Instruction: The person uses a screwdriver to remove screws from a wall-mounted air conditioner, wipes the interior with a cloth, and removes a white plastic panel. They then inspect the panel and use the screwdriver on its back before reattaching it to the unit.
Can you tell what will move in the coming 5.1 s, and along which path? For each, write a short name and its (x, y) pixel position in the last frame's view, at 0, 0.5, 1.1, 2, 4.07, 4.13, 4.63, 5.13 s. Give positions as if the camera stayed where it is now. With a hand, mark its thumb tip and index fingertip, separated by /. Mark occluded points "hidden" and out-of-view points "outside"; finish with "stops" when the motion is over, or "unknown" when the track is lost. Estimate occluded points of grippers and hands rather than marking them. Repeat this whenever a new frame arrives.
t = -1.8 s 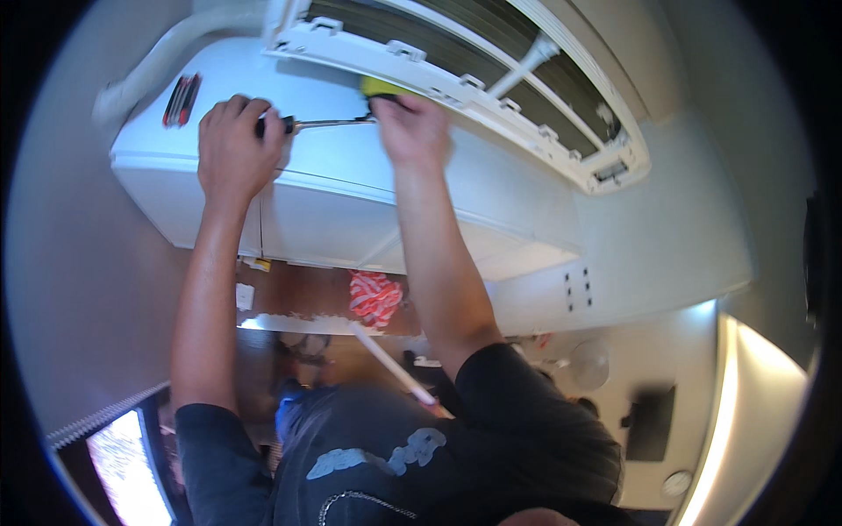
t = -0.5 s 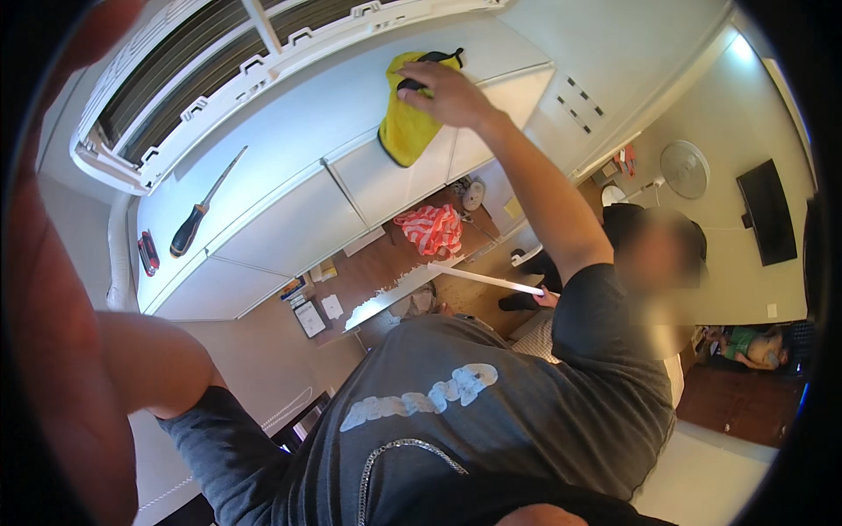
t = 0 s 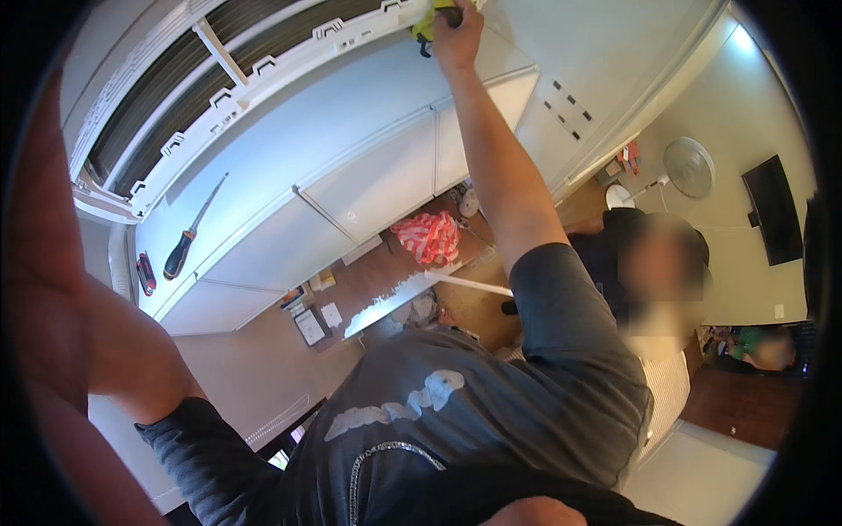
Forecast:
yellow and gray cloth: (433, 22) (427, 25) (429, 32) outside (392, 108) stops
narrow white louver flap: (471, 284) (471, 284) (471, 284) (471, 284) (471, 284) (480, 326) (466, 299) (413, 258)
left hand: (80, 289)/(56, 210) (80, 137)/(88, 56) unknown
right hand: (457, 13)/outside (427, 32)/(427, 17) (429, 29)/(438, 16) outside (525, 322)/(522, 340) (526, 320)/(519, 339) (504, 296)/(498, 291) (418, 249)/(398, 229)

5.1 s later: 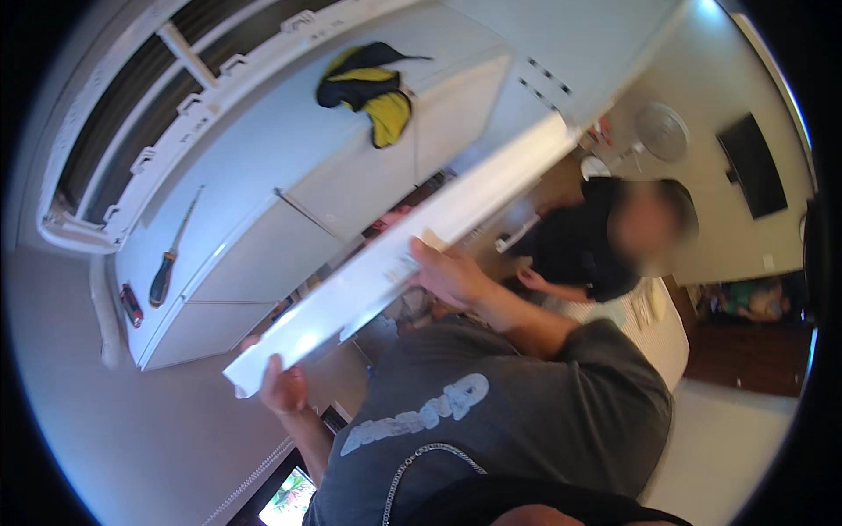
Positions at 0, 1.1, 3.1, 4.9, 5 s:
narrow white louver flap: (405, 250) (323, 218) (162, 180) hidden hidden
left hand: (272, 364)/(255, 334) (338, 287)/(292, 233) (133, 222)/(133, 216) (180, 143)/(183, 134) (181, 145)/(182, 137)
right hand: (416, 239)/(390, 221) (326, 298)/(335, 302) (361, 11)/(352, 13) (333, 36)/(335, 30) (302, 72)/(295, 55)

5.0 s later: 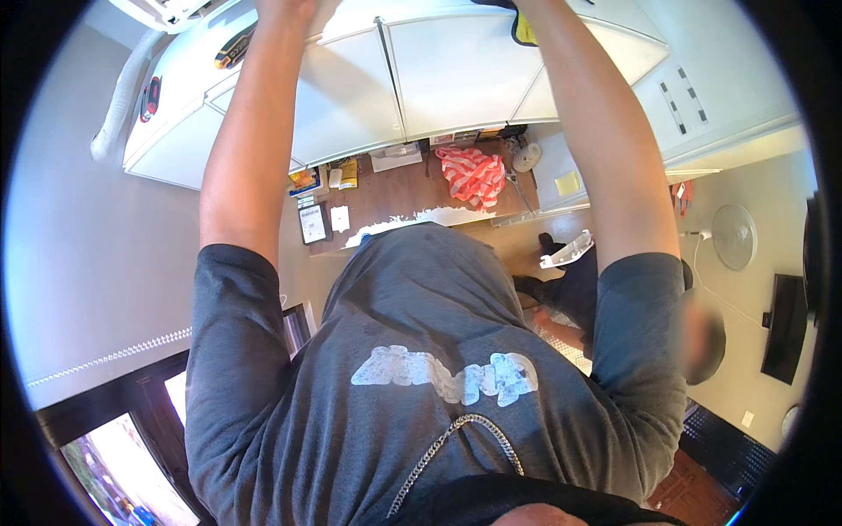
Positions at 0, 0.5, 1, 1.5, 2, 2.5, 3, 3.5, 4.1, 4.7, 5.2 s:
large white air conditioner front panel: (567, 250) (567, 250) (567, 250) (567, 250) (611, 238) (638, 207) (408, 60) hidden hidden (401, 195) (353, 208)
left hand: outside outside outside outside (391, 109)/(400, 97) (278, 209)/(281, 193) (66, 257)/(76, 198) unknown
right hand: outside outside (496, 218)/(498, 210) (609, 275)/(629, 288) (653, 250)/(653, 239) unknown

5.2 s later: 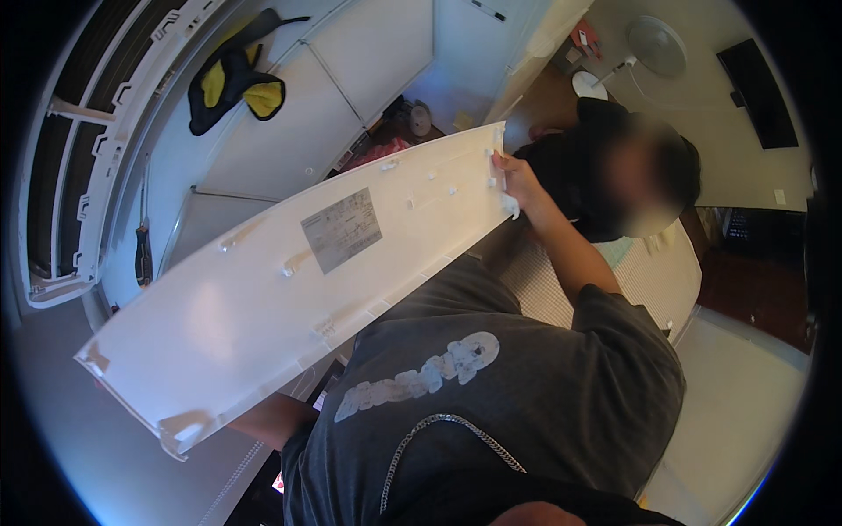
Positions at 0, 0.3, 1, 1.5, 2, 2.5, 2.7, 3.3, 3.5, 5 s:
large white air conditioner front panel: (309, 276) (291, 276) (230, 261) (203, 258) (204, 233) (202, 248) (206, 243) (204, 212) (200, 209) (231, 247)
left hand: (191, 364)/(173, 336) (272, 332)/(250, 294) (260, 323)/(234, 298) (246, 327)/(225, 298) (224, 299)/(223, 279) (234, 310)/(231, 288) (229, 305)/(229, 287) (221, 278)/(223, 263) (214, 274)/(216, 259) (237, 309)/(235, 289)
right hand: (493, 159)/(474, 157) (478, 187)/(467, 179) (581, 105)/(582, 81) (575, 99)/(573, 85) (565, 109)/(563, 93) (569, 98)/(567, 84) (570, 88)/(569, 76) (584, 100)/(580, 83) (583, 95)/(580, 83) (574, 109)/(570, 93)

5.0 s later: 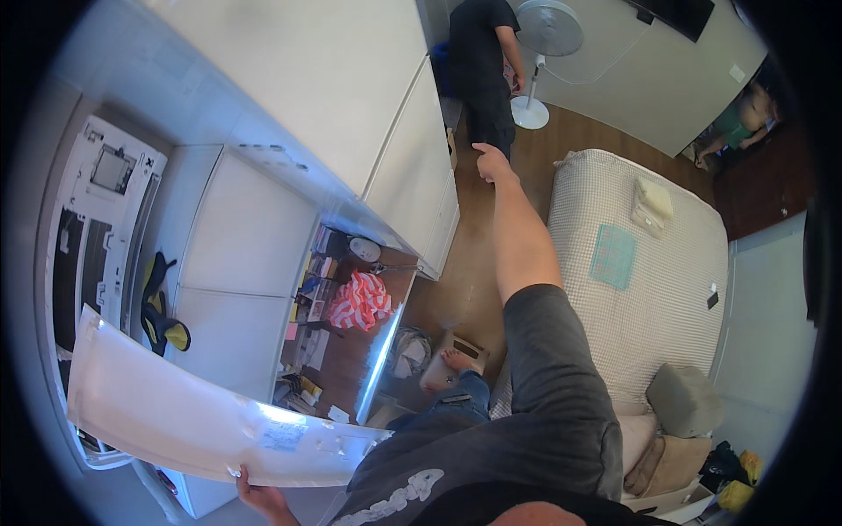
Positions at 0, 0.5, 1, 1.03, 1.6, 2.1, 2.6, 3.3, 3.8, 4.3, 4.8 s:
large white air conditioner front panel: (224, 423) (232, 441) (204, 439) (203, 444) (292, 458) (300, 450) (290, 456) (249, 472) (244, 473) (223, 488) (222, 490)
white display module with gray cable: hidden hidden hidden hidden (516, 226) (516, 226) (523, 311) (197, 503) (187, 523) (215, 504) (230, 492)
left hand: (239, 469)/(237, 453) (253, 485)/(251, 470) (247, 482)/(236, 463) (248, 484)/(236, 464) (310, 502)/(293, 482) (256, 516)/(243, 495) (244, 523)/(230, 499) (229, 521)/(224, 499) (234, 521)/(229, 506) stops
right hand: (484, 164)/(474, 148) (479, 379)/(479, 373) (431, 336)/(429, 328) (424, 335)/(421, 325) (410, 302)/(402, 299) (590, 240)/(577, 245) (577, 256)/(548, 245) (299, 493)/(253, 399) (314, 473)/(260, 434) (281, 454)/(234, 409) (251, 472)/(210, 405)

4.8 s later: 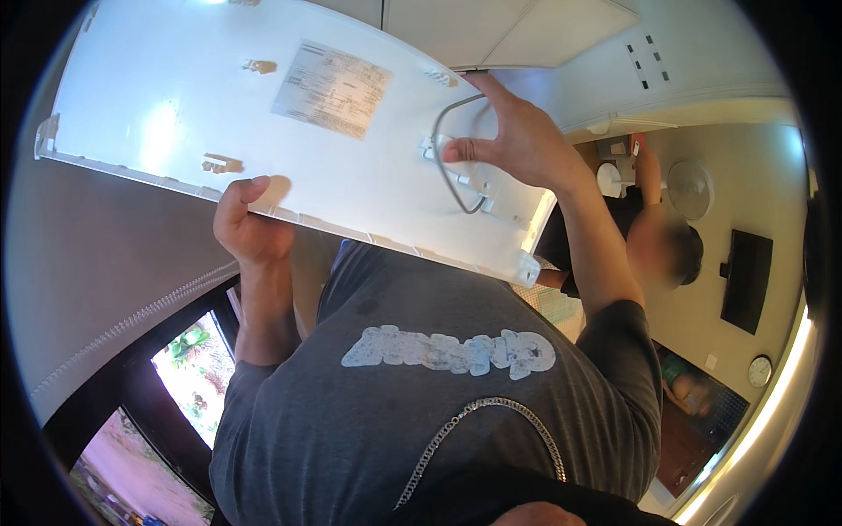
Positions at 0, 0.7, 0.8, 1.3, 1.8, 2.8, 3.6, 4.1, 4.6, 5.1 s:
large white air conditioner front panel: (313, 131) (313, 133) (313, 133) (314, 130) (337, 168) (342, 156) (303, 183) (288, 315) (283, 361) (269, 321)
white display module with gray cable: (474, 166) (458, 154) (457, 154) (470, 150) (469, 173) (540, 164) (496, 151) (350, 85) (305, 166) (277, 182)
left hand: (250, 184)/(255, 150) (247, 204)/(247, 157) (246, 206)/(245, 160) (262, 213)/(267, 171) (321, 274)/(317, 234) (254, 241)/(257, 193) (281, 286)/(272, 238) (285, 339)/(266, 307) (314, 341)/(294, 315) (301, 302)/(291, 285)
right hand: (440, 160)/(464, 76) (434, 162)/(449, 94) (434, 162)/(448, 95) (443, 151)/(460, 65) (463, 175)/(483, 115) (543, 193)/(549, 171) (478, 185)/(508, 116) (477, 188)/(472, 163) (403, 182)/(390, 187) (321, 160)/(320, 159)

